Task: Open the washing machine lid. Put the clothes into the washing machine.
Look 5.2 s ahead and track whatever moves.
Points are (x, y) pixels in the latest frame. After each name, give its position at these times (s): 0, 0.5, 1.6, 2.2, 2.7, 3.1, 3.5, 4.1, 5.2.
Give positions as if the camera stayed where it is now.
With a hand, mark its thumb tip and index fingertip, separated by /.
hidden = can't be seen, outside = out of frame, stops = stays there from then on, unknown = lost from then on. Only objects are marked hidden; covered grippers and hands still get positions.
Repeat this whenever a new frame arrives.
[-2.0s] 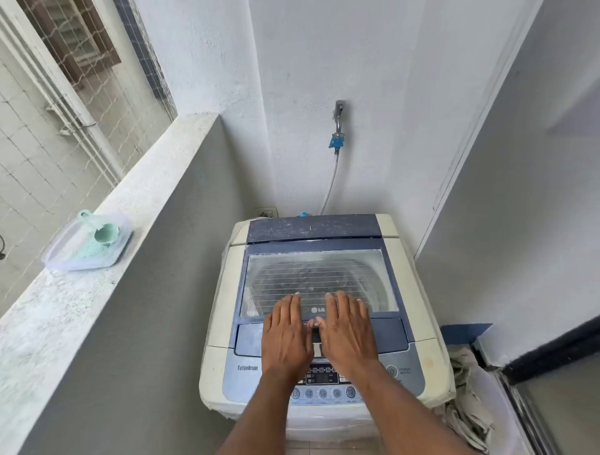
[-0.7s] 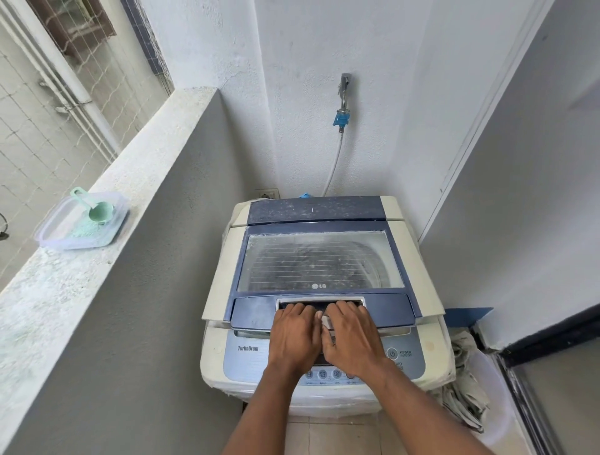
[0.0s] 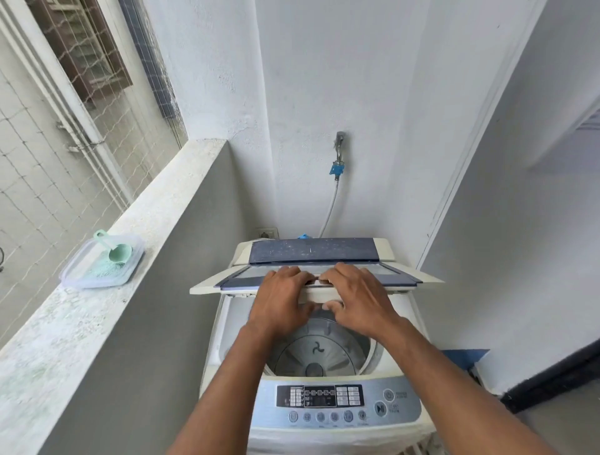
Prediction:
washing machine lid with glass window: (316, 274) (316, 244) (311, 222) (312, 223) (323, 226) stops
beige cloth: (427, 447) (427, 447) (427, 447) (427, 447) (427, 447) (427, 447) (427, 447) (427, 447) (466, 411)
left hand: (315, 304)/(313, 278) (312, 235)/(307, 212) (307, 174)/(301, 157) (320, 183)/(304, 159) (406, 230)/(391, 203) (488, 299)/(474, 264) (569, 355)/(533, 312) (526, 383)/(506, 358) (485, 426)/(489, 430)
right hand: (325, 308)/(323, 281) (324, 238)/(324, 211) (318, 180)/(319, 159) (327, 184)/(337, 162) (404, 238)/(421, 219) (500, 301)/(523, 280) (573, 353)/(594, 331) (543, 404)/(548, 380) (495, 422)/(489, 415)

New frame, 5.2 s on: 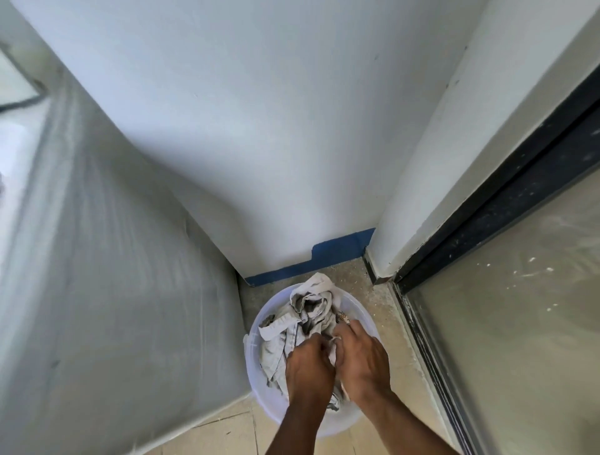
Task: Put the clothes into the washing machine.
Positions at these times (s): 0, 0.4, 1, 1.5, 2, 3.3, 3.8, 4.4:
beige cloth: (302, 333) (290, 335) outside hidden hidden hidden hidden hidden
left hand: (323, 351)/(327, 355) (356, 355)/(356, 325) (509, 383)/(417, 263) unknown
right hand: (337, 340)/(332, 331) (359, 325)/(352, 316) unknown

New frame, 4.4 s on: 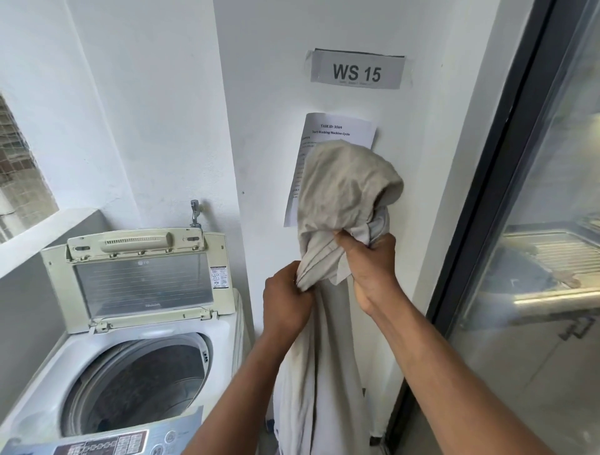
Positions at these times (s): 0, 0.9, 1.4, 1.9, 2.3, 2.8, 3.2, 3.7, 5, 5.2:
beige cloth: (326, 296) (323, 339) (327, 311) (315, 314) (314, 326) (324, 303) (320, 315) (315, 326) (330, 283) (337, 279)
left hand: (302, 292)/(303, 289) (339, 237)/(347, 217) (324, 297)/(305, 271) (292, 252)/(296, 220) (333, 238)/(336, 202) (314, 299)/(301, 263) (282, 269)/(290, 236) (318, 254)/(333, 219) (296, 252)/(298, 235) (307, 260)/(314, 231)
right hand: (333, 233)/(340, 227) (307, 292)/(322, 286) (345, 225)/(340, 228) (341, 260)/(375, 274) (316, 268)/(344, 257) (346, 226)/(354, 220) (350, 263)/(332, 298) (320, 282)/(365, 255) (318, 314)/(361, 255) (307, 308)/(366, 256)

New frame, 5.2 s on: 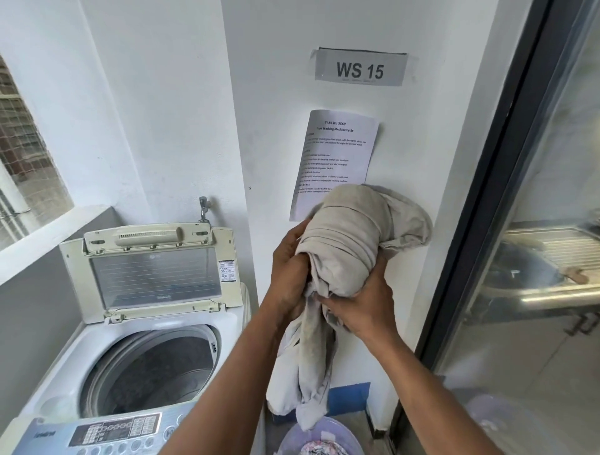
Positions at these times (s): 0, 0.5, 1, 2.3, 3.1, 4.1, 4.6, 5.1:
beige cloth: (339, 267) (339, 276) (340, 270) (328, 267) (170, 296) (149, 366) (159, 389) (158, 395)
left hand: (311, 250)/(318, 223) (322, 280)/(308, 260) (318, 268)/(317, 264) (278, 286)/(253, 270) (150, 310)/(139, 291) (133, 387)/(142, 370) (145, 414)/(154, 389) (147, 413)/(157, 368)
right hand: (310, 294)/(368, 247) (354, 243)/(371, 239) (366, 258)/(353, 258) (356, 273)/(362, 266) (224, 298)/(243, 279) (173, 386)/(174, 359) (186, 396)/(180, 376) (185, 397)/(181, 380)

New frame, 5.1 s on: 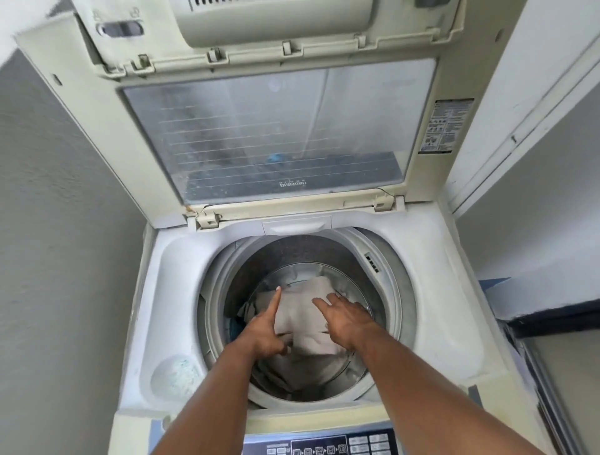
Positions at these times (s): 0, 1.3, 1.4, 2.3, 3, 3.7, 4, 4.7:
beige cloth: (302, 328) (333, 329) stops
floral patterned cloth: (510, 390) (510, 390) (510, 390) (510, 390) (510, 390) (510, 390) (496, 380) (520, 387)
left hand: (290, 350)/(280, 285) (553, 160)/(457, 20) outside outside (579, 356)/(542, 325) (452, 358)/(434, 342) (439, 359)/(431, 339) (452, 364)/(449, 347)
right hand: (336, 327)/(318, 300) outside outside outside outside (474, 374)/(470, 354) (469, 369)/(465, 357) (483, 365)/(479, 355)

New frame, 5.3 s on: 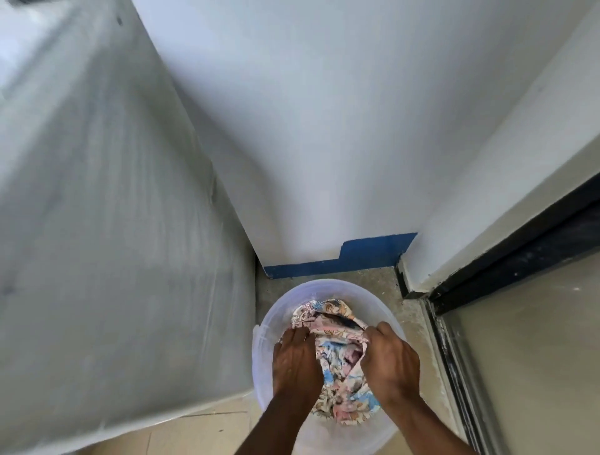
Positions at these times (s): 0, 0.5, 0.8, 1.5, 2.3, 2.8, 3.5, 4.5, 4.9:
left hand: (325, 373)/(321, 346) (346, 401)/(319, 338) outside/(378, 350) unknown
right hand: (372, 374)/(366, 355) (498, 372)/(463, 321) unknown

